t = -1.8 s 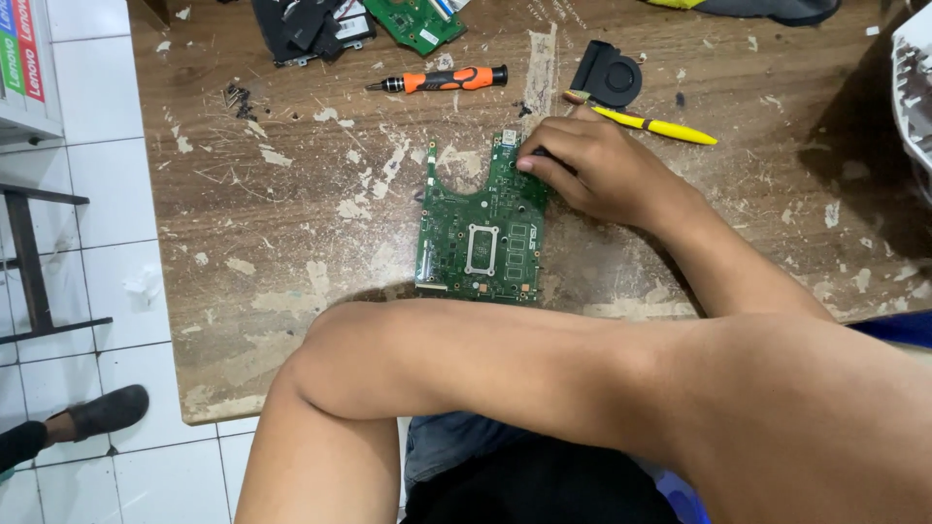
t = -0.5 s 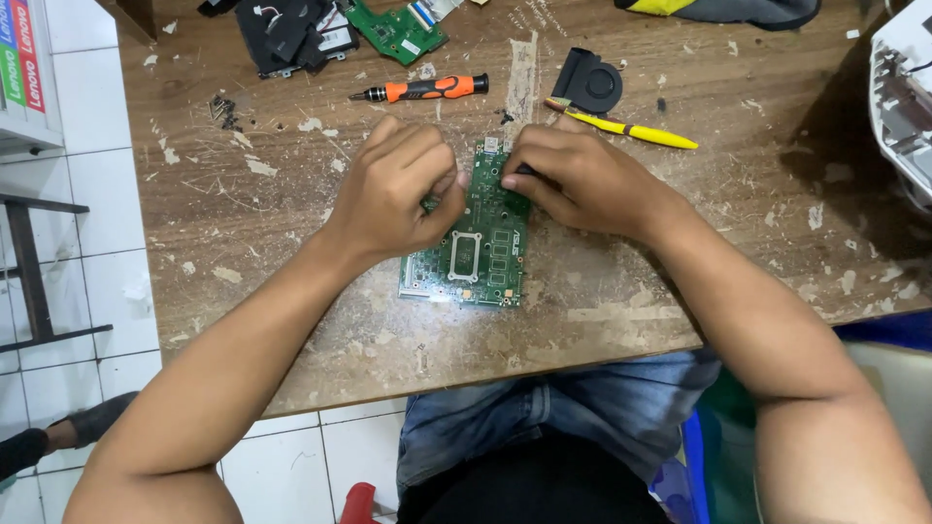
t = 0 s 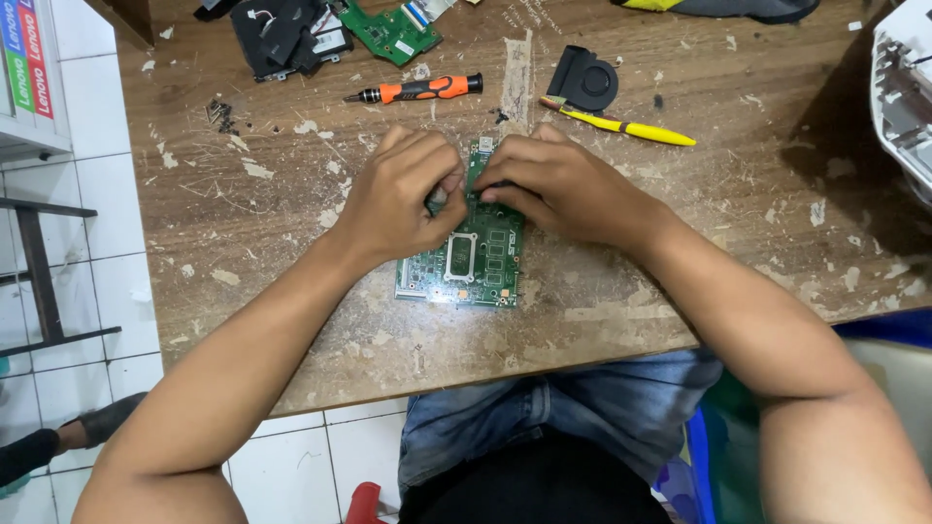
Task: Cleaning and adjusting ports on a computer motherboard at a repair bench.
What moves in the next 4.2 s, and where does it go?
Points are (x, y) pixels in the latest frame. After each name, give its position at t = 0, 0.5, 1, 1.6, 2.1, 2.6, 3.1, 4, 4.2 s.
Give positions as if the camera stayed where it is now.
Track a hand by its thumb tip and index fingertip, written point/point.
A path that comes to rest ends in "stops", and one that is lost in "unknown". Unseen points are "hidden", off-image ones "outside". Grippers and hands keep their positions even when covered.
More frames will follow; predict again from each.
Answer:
left hand: (459, 186)/(444, 197) (467, 189)/(453, 195) (464, 189)/(452, 195) (463, 185)/(447, 192) (466, 184)/(449, 194) (468, 187)/(450, 194) (470, 183)/(448, 191) (467, 177)/(450, 181) (465, 173)/(448, 177)

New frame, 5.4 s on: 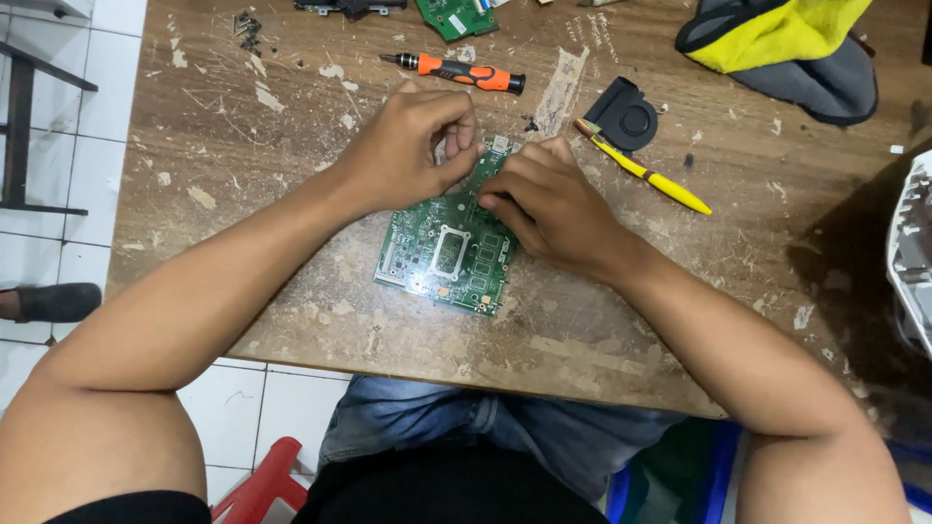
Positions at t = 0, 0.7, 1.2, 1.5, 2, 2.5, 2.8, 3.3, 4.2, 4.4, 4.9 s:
right hand: (480, 204)/(486, 197) (475, 220)/(485, 216) (484, 200)/(499, 200) (475, 217)/(486, 214) (479, 200)/(494, 197) (484, 215)/(495, 216) (482, 204)/(493, 201) (482, 212)/(492, 211) (492, 198)/(499, 200) (486, 199)/(500, 200) (495, 184)/(508, 189)

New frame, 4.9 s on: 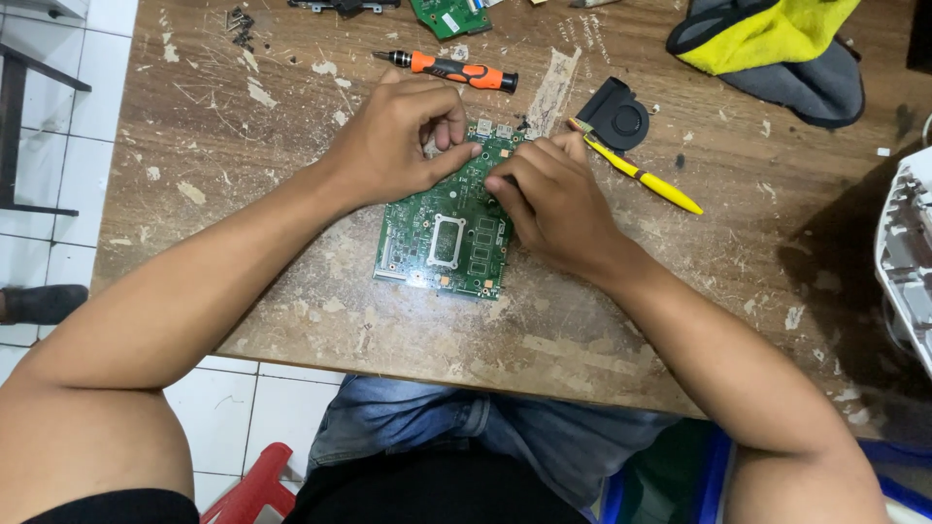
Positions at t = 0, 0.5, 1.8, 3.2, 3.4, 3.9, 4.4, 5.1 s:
right hand: (488, 182)/(501, 188) (487, 192)/(495, 194) (484, 188)/(492, 193) (477, 202)/(479, 200) (488, 186)/(502, 194) (492, 180)/(504, 192) (485, 189)/(499, 198) (480, 196)/(472, 187)

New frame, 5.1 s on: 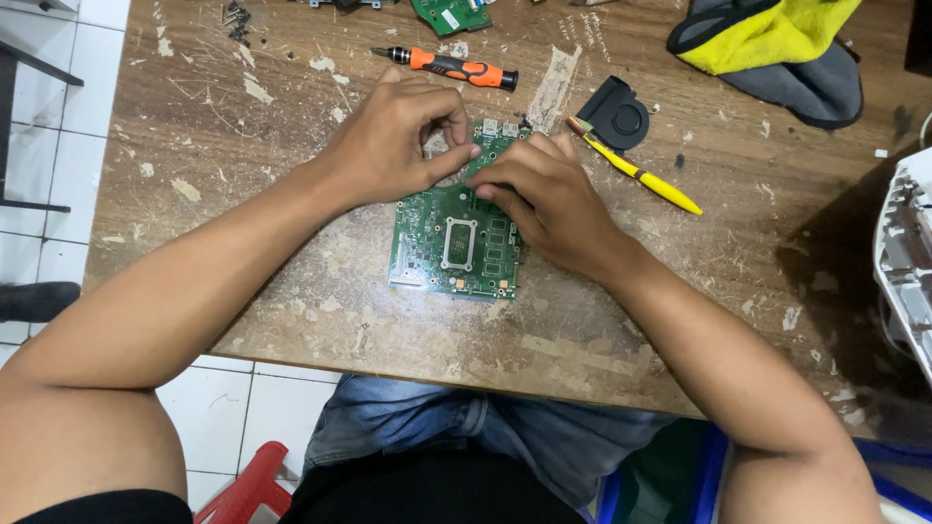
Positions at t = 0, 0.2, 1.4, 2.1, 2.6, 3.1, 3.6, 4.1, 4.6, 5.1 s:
left hand: (476, 155)/(461, 148) (476, 153)/(461, 149) (468, 162)/(473, 163) (471, 158)/(476, 159) (464, 145)/(481, 153) (461, 140)/(484, 147) (450, 134)/(477, 142) (452, 132)/(475, 140) stops
right hand: (479, 195)/(471, 186) (492, 181)/(486, 181) (501, 168)/(514, 185) (483, 187)/(474, 180) (483, 188)/(485, 189) (488, 185)/(483, 184) (505, 168)/(515, 183) (486, 192)/(487, 194) (490, 186)/(505, 193) (494, 184)/(514, 193)

